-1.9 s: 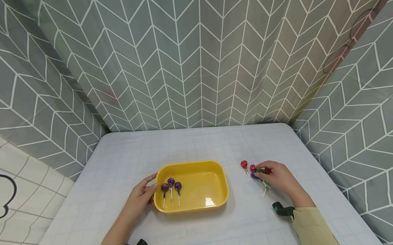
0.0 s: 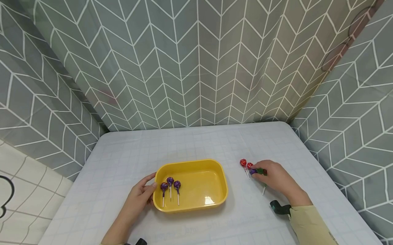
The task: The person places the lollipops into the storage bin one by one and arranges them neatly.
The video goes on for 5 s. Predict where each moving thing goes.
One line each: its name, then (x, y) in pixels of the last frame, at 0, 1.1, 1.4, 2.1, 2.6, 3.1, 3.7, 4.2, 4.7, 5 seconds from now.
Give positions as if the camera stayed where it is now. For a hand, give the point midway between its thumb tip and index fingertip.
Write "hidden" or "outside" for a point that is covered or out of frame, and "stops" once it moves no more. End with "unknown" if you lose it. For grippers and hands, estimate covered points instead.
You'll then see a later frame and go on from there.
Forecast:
purple lollipop: (253, 172) (253, 170) (254, 167) (252, 163) (244, 163) (236, 161) (223, 158) (217, 159) (205, 160) (198, 162)
right hand: (253, 175) (252, 171) (252, 168) (249, 164) (242, 164) (234, 162) (222, 159) (216, 160) (204, 162) (196, 164)

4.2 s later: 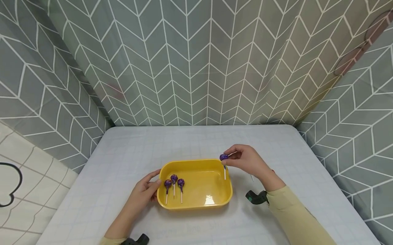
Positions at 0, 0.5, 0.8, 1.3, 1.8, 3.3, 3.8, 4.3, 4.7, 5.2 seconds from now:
purple lollipop: (223, 159) (212, 160) (204, 162) (194, 163) (187, 167) (185, 175) stops
right hand: (222, 160) (211, 162) (203, 164) (191, 165) (185, 169) (181, 179) stops

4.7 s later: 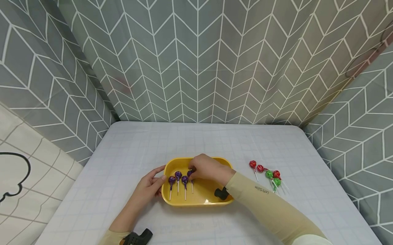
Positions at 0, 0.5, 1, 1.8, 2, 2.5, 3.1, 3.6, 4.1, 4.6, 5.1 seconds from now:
right hand: (187, 178) (188, 177) (189, 177) (190, 176) (191, 175) (193, 170) (198, 162) (209, 158) (222, 155) (238, 155) (246, 158)

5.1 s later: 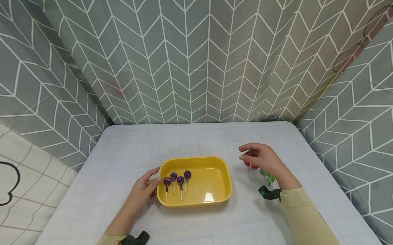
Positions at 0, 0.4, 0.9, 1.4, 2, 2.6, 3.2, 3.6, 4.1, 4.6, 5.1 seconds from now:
red lollipop: (247, 164) (247, 164) (247, 164) (247, 164) (247, 164) (247, 161) (246, 161) (246, 160) (248, 158) (248, 155) (246, 155)
right hand: (239, 155) (244, 156) (248, 156) (248, 159) (246, 160) (244, 162) (244, 162) (244, 161) (246, 159) (246, 156) (244, 155)

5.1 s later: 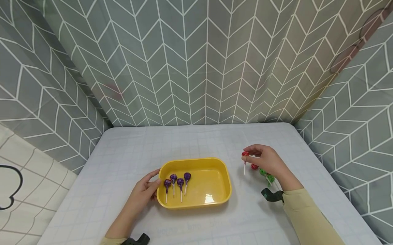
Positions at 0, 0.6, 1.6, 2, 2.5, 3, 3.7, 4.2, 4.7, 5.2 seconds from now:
red lollipop: (246, 156) (242, 156) (229, 156) (223, 157) (217, 158) (212, 159) (202, 163) (197, 167) (192, 171) (191, 174)
right hand: (243, 156) (239, 157) (226, 157) (219, 158) (214, 159) (208, 161) (199, 166) (194, 170) (190, 175) (189, 178)

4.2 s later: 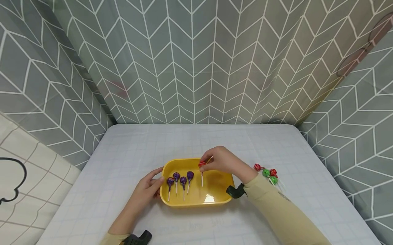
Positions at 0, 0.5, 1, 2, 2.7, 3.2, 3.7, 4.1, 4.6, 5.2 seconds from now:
red lollipop: (201, 166) (197, 170) (195, 173) (194, 180) stops
right hand: (198, 169) (194, 174) (193, 177) (194, 183) (193, 184) (196, 179) (196, 170) (202, 163) (219, 160) (233, 158)

